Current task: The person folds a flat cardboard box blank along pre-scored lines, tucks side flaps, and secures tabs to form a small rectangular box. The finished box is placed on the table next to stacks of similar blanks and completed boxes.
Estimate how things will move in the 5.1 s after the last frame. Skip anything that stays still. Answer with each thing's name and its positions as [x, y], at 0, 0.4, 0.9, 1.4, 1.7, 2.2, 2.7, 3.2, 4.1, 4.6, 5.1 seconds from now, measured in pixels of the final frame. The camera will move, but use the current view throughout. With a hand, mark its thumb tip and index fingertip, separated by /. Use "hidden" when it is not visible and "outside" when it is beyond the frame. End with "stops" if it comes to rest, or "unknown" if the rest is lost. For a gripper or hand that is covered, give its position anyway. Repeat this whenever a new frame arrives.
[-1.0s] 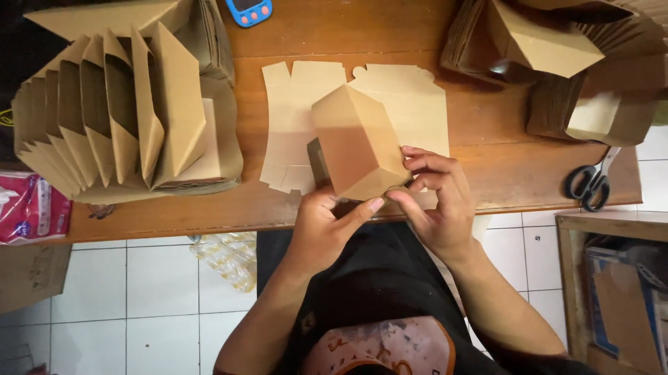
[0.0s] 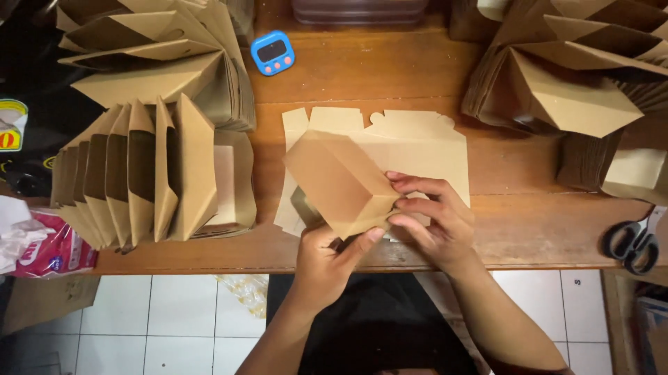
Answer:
brown folded cardboard box: [339, 185] [336, 183] [364, 200] [360, 177] [356, 188] [366, 190] [368, 190] [372, 199] stops
left hand: [379, 230]/[379, 218] [370, 213]/[372, 201] [410, 237]/[401, 222] [325, 234]/[339, 226] [306, 199]/[295, 174] [318, 197]/[299, 154] [318, 181]/[320, 146] [330, 189]/[331, 154] [337, 180]/[338, 153] [340, 181]/[341, 143] [337, 178]/[321, 155]
right hand: [386, 216]/[396, 203] [386, 206]/[379, 197] [414, 170]/[412, 174] [403, 144]/[403, 124] [392, 156]/[388, 129] [389, 162]/[386, 135] [406, 149]/[397, 133] [404, 172]/[398, 146] [390, 179]/[386, 155] [377, 166]/[370, 141] [399, 197]/[412, 189]

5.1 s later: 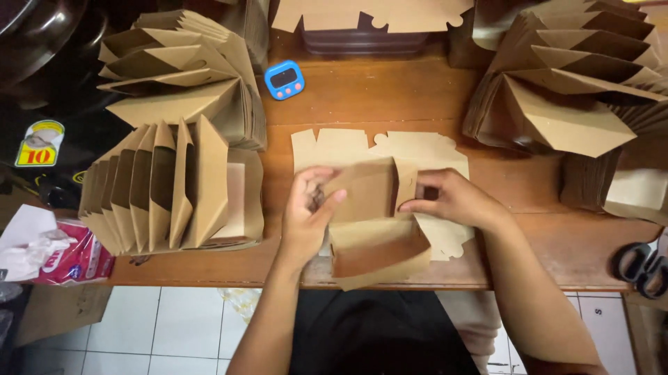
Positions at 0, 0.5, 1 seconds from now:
brown folded cardboard box: [374, 219] [389, 206] [382, 170]
left hand: [342, 193]/[327, 171] [332, 216]/[342, 186] [344, 199]/[336, 212]
right hand: [403, 212]/[415, 205] [424, 196]/[416, 178] [423, 183]/[426, 185]

